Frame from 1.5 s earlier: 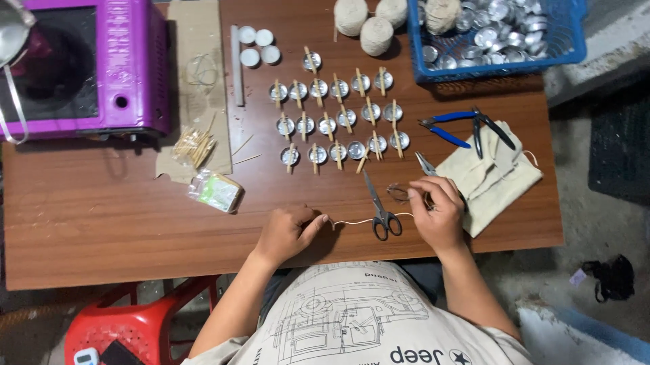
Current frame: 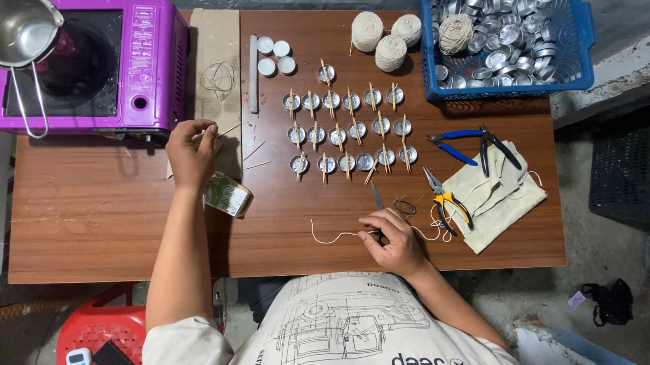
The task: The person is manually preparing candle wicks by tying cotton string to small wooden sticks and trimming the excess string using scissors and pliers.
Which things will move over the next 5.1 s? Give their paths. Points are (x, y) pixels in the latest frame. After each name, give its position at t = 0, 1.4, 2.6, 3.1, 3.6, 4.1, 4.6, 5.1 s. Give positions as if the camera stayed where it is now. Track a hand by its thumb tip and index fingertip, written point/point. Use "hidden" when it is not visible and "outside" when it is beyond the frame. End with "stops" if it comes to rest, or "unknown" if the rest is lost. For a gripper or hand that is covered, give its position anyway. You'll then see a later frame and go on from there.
long white cotton string: (354, 234) (356, 235) (371, 233) (340, 239) (368, 233) (399, 229) stops
pair of toothpicks: hidden hidden (333, 226) (300, 209) (296, 207) (333, 226) stops
left hand: (214, 128)/(213, 125) (264, 188)/(263, 175) (338, 232)/(337, 236) (302, 211)/(305, 209) (297, 211)/(297, 206) (334, 230)/(334, 226) stops
right hand: (360, 230)/(359, 220) (357, 236)/(355, 227) (330, 232)/(339, 250) (328, 234)/(329, 225) (316, 233)/(323, 237) (347, 212)/(342, 217) stops

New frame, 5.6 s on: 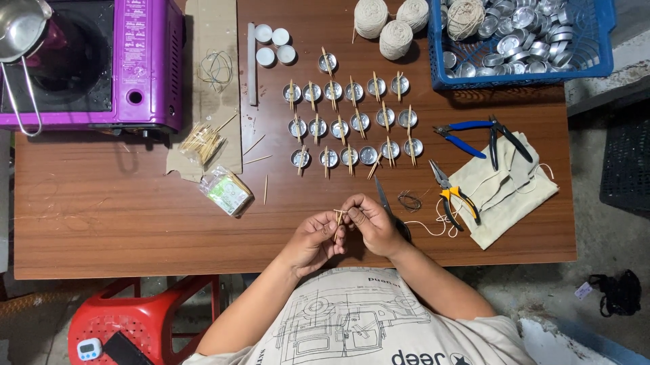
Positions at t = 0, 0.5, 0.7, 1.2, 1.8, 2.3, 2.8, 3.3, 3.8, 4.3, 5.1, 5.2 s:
black-handled scissors: (387, 208) (387, 208) (387, 208) (387, 208) (387, 208) (387, 208) (387, 208) (387, 208) (387, 208) (401, 215) (418, 228) (402, 232)
long white cotton string: (406, 222) (407, 222) (407, 223) (407, 223) (408, 222) (408, 221) (407, 220) (408, 222) (376, 222) (390, 222) stops
pair of toothpicks: (338, 220) (340, 217) (339, 216) (342, 217) (339, 214) (341, 217) (338, 218) (337, 215) (330, 213) stops
left hand: (337, 222)/(343, 221) (337, 220)/(339, 216) (335, 219)/(336, 215) (342, 224)/(340, 216) (339, 220)/(343, 220) (341, 220)/(344, 218) (334, 223)/(339, 218) (334, 220)/(341, 217) (330, 218)/(336, 217) (325, 213)/(331, 213) (326, 216)/(333, 218) (325, 218)/(331, 219)
right hand: (349, 207)/(343, 209) (348, 208)/(339, 209) (345, 211)/(335, 209) (343, 213)/(340, 214) (346, 212)/(340, 200) (345, 212)/(342, 212) (341, 221)/(340, 221) (351, 211)/(347, 207) (404, 198)/(399, 193) (393, 239)/(397, 222) (401, 255)/(393, 233) (392, 256)/(381, 236)

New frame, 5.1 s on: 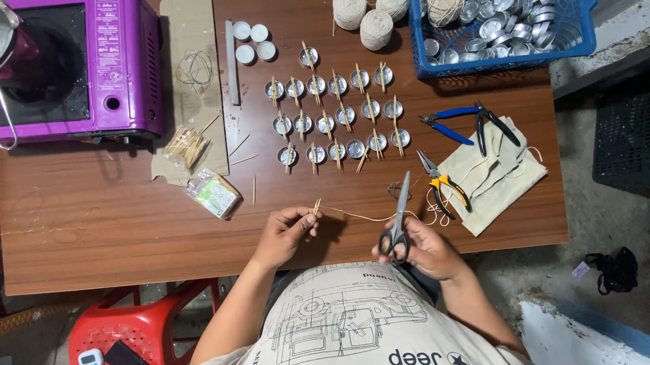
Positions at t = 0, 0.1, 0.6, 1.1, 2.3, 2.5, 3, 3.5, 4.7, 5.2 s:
black-handled scissors: (398, 224) (384, 229) (359, 247) (352, 243) (374, 219) stops
pair of toothpicks: (316, 208) (317, 209) (312, 208) (314, 211) (325, 213) (336, 218) (341, 217) (338, 217) (346, 233) (347, 221)
left hand: (315, 215)/(321, 216) (314, 217)/(320, 218) (312, 217)/(315, 215) (313, 219)/(315, 218) (320, 217)/(322, 214) (331, 224)/(331, 221) (339, 221)/(340, 218) (336, 222)/(338, 222) (344, 237)/(346, 238) (342, 225)/(345, 227)
right hand: (391, 249)/(382, 227) (382, 251)/(371, 231) (376, 264)/(352, 258) (357, 257)/(347, 253) (387, 236)/(387, 227) (368, 235)/(367, 225) (347, 218)/(343, 213) (342, 218)/(339, 217) (348, 226)/(349, 231) (351, 219)/(349, 219)

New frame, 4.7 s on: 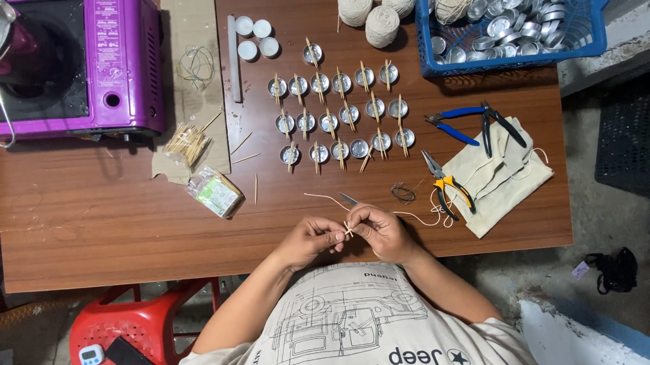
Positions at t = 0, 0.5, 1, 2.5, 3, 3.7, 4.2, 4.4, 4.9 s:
pair of toothpicks: (348, 231) (350, 219) (339, 212) (351, 216) (334, 209) stops
small coil of dark wire: (403, 194) (403, 194) (403, 194) (357, 217) (338, 215) stops
toothpick pair with wick: (403, 142) (403, 142) (403, 142) (403, 142) (403, 142) (392, 134) stops
left hand: (345, 235)/(348, 236) (344, 224)/(347, 226) (336, 216)/(339, 220) (351, 221)/(355, 230) (334, 213)/(338, 219) stops
right hand: (351, 224)/(351, 230) (353, 218)/(352, 217) (427, 168)/(438, 161) (396, 202)/(390, 207) (411, 158)/(402, 152) (401, 154)/(387, 143) (399, 154)/(391, 144) stops

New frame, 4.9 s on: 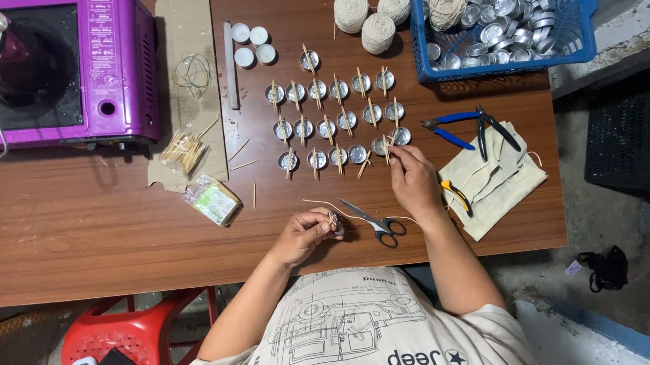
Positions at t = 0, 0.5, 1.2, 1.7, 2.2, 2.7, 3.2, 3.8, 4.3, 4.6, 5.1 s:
toothpick pair with wick: (364, 165) (364, 165) (364, 165) (364, 165) (364, 165) (364, 165) (365, 166) (376, 172) (363, 160) stops
right hand: (394, 159)/(388, 148) (382, 167)/(389, 166) (386, 170)/(389, 172) (381, 156)/(386, 156) (381, 161)/(391, 154) (380, 159)/(388, 158) (357, 177)/(374, 174) (378, 186)/(384, 188) (363, 176)/(368, 178) (362, 171)/(368, 175) (402, 158)/(402, 158)

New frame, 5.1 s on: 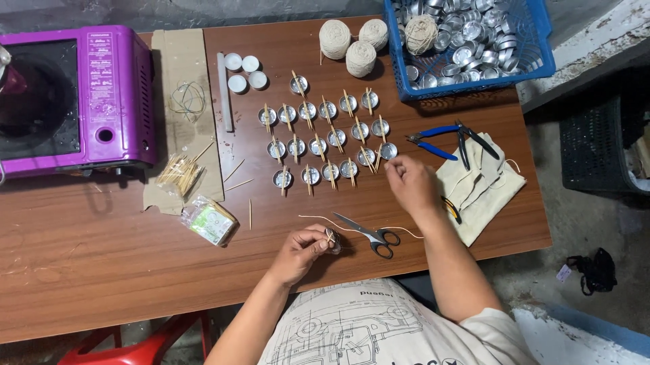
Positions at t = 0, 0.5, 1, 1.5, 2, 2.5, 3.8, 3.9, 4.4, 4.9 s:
toothpick pair with wick: (379, 157) (378, 158) (379, 161) (396, 153) (397, 155) (394, 151) stops
right hand: (388, 169)/(389, 169) (380, 150)/(385, 152) (374, 150)/(381, 153) (400, 140)/(399, 144) (399, 141)/(404, 145) (412, 139)/(419, 141) (394, 164)/(399, 160) stops

